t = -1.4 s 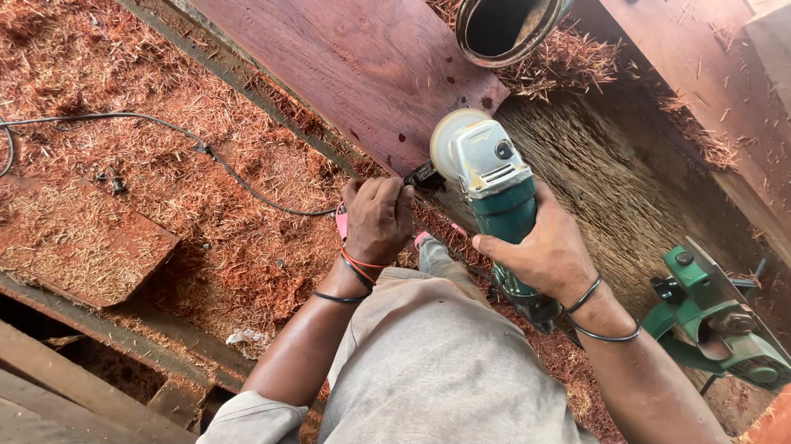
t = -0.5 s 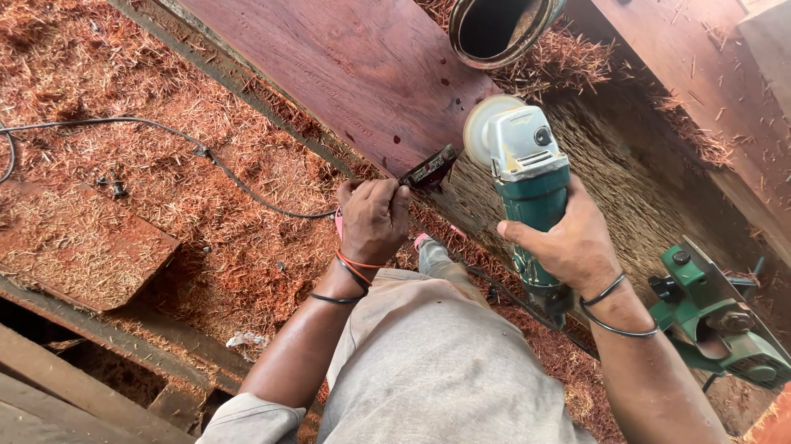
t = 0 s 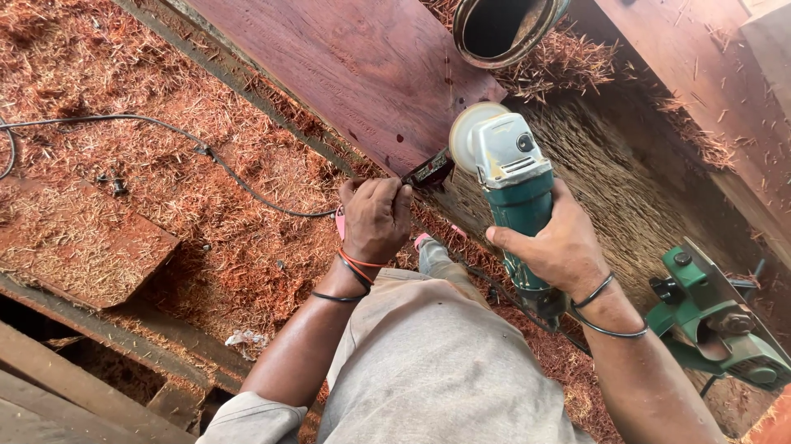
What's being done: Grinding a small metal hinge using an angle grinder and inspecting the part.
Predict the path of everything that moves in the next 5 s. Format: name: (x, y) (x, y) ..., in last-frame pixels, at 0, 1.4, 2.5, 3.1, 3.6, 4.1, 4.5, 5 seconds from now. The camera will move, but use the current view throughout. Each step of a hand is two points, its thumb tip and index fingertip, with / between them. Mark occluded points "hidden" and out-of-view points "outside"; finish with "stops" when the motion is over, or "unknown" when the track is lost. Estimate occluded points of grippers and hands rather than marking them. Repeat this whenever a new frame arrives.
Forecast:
teal and silver angle grinder: (519, 197) (489, 211) (524, 191) (503, 204) (485, 212) (498, 204) (516, 197) (514, 198)
small dark metal hinge: (426, 169) (413, 180) (428, 170) (420, 174) (411, 182) (420, 177) (427, 174) (426, 173)
right hand: (493, 234)/(526, 192) (467, 249)/(505, 196) (496, 232)/(525, 187) (479, 243)/(517, 197) (464, 249)/(500, 199) (474, 242)/(510, 192) (488, 234)/(519, 190) (488, 237)/(522, 193)

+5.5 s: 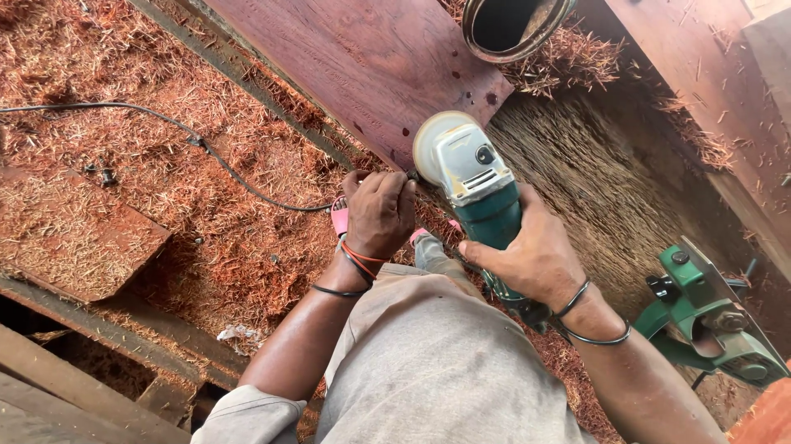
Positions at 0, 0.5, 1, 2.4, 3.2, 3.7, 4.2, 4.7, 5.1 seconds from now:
teal and silver angle grinder: (484, 206) (485, 204) (500, 199) (526, 193) (502, 202) (489, 208) (505, 200) (523, 192) (540, 189)
small dark metal hinge: (413, 175) (413, 175) (423, 169) (433, 164) (424, 168) (414, 174) (424, 167) (430, 165) (434, 161)
right hand: (465, 246)/(502, 190) (464, 245)/(504, 191) (475, 238)/(515, 184) (498, 230)/(528, 183) (479, 241)/(511, 190) (470, 248)/(507, 193) (479, 240)/(514, 189) (495, 232)/(525, 191) (508, 228)/(538, 182)

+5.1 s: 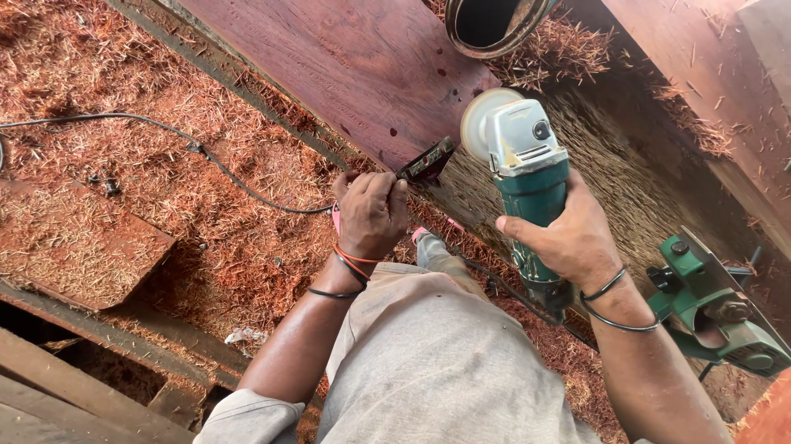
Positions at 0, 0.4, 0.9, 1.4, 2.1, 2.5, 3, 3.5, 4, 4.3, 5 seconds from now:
teal and silver angle grinder: (531, 184) (515, 188) (488, 201) (475, 209) (485, 202) (495, 197) (511, 190) (521, 186) (490, 200) (478, 207) (491, 197)
small dark metal hinge: (425, 160) (423, 163) (410, 169) (402, 175) (409, 171) (414, 167) (421, 163) (423, 162) (411, 169) (404, 174) (411, 168)
right hand: (501, 224)/(529, 177) (489, 227)/(520, 185) (466, 242)/(506, 191) (456, 249)/(492, 194) (464, 243)/(503, 190) (472, 236)/(504, 184) (487, 229)/(522, 181) (493, 226)/(526, 176) (469, 240)/(508, 187) (459, 246)/(494, 191) (469, 236)/(508, 181)

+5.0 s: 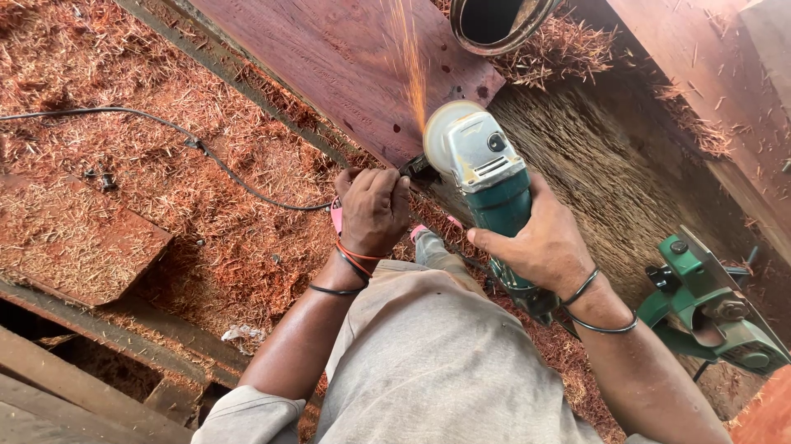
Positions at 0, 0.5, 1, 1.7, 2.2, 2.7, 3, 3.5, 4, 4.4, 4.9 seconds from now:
teal and silver angle grinder: (494, 195) (520, 182) (501, 195) (485, 201) (497, 193) (512, 186) (534, 180) (500, 193) (486, 199) (504, 190) (576, 202)
small dark metal hinge: (414, 165) (426, 160) (418, 164) (408, 168) (416, 164) (423, 160) (428, 158) (418, 163) (410, 169) (420, 164) (430, 164)
right hand: (472, 234)/(511, 179) (493, 223)/(523, 175) (476, 235)/(516, 183) (464, 241)/(503, 187) (474, 232)/(508, 180) (488, 225)/(521, 182) (502, 220)/(532, 177) (475, 232)/(511, 185) (464, 239)/(504, 187) (478, 229)/(515, 181) (540, 227)/(567, 189)

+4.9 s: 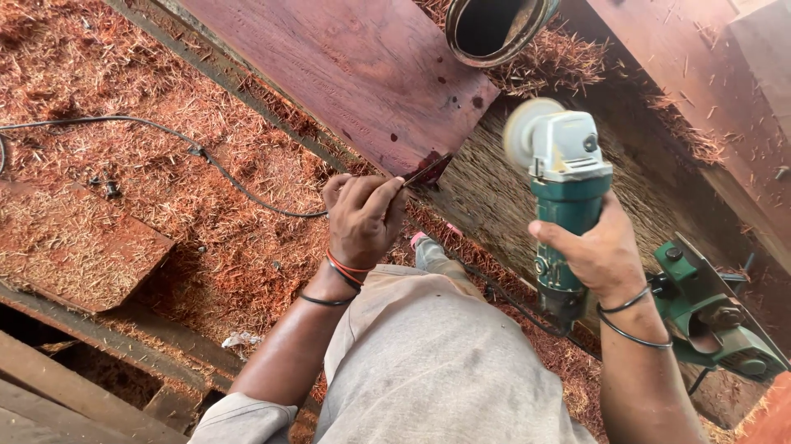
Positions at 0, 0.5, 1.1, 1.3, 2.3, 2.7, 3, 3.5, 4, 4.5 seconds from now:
teal and silver angle grinder: (569, 203) (585, 218) (589, 215) (591, 215) (598, 215) (599, 213) (598, 211) (595, 210) (591, 211) (587, 210)
small dark metal hinge: (423, 170) (384, 174) (375, 172) (380, 172) hidden hidden hidden hidden hidden hidden
left hand: (405, 191)/(401, 181) (357, 164)/(355, 159) (364, 169)/(353, 154) (367, 167)/(356, 153) (416, 28)/(409, 41) (414, 37)/(401, 46) (412, 35)/(401, 44) (409, 32)/(401, 42) (409, 29)/(400, 38) (413, 33)/(402, 45)
right hand: (534, 229)/(560, 191) (555, 238)/(575, 207) (559, 235)/(582, 208) (560, 234)/(580, 208) (567, 237)/(591, 209) (567, 236)/(588, 210) (566, 234)/(586, 211) (565, 231)/(585, 203) stops

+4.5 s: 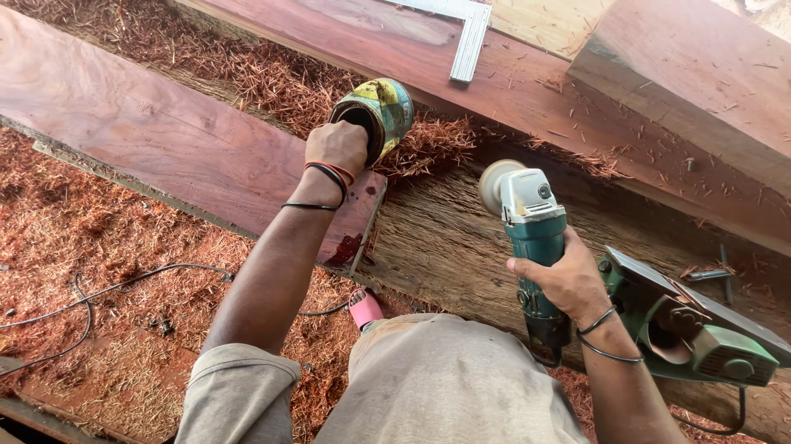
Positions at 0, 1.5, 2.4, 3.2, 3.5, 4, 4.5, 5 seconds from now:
teal and silver angle grinder: (535, 239) (538, 243) (520, 243) (481, 248) (459, 249) (449, 255) stops
small dark metal hinge: hidden (340, 144) (326, 234) (368, 263) (361, 257) stops
left hand: (355, 139)/(352, 148) (336, 145)/(332, 150) (310, 232)/(308, 230) (354, 275)/(355, 274) (346, 277)/(353, 273) (350, 276)/(348, 272) (356, 272)/(353, 274) (357, 272)/(353, 274)
right hand: (510, 265)/(533, 235) (512, 270)/(533, 240) (497, 271)/(518, 239) (461, 282)/(481, 235) (442, 287)/(459, 234) (435, 293)/(457, 240) (432, 296)/(452, 246) (433, 296)/(457, 247)

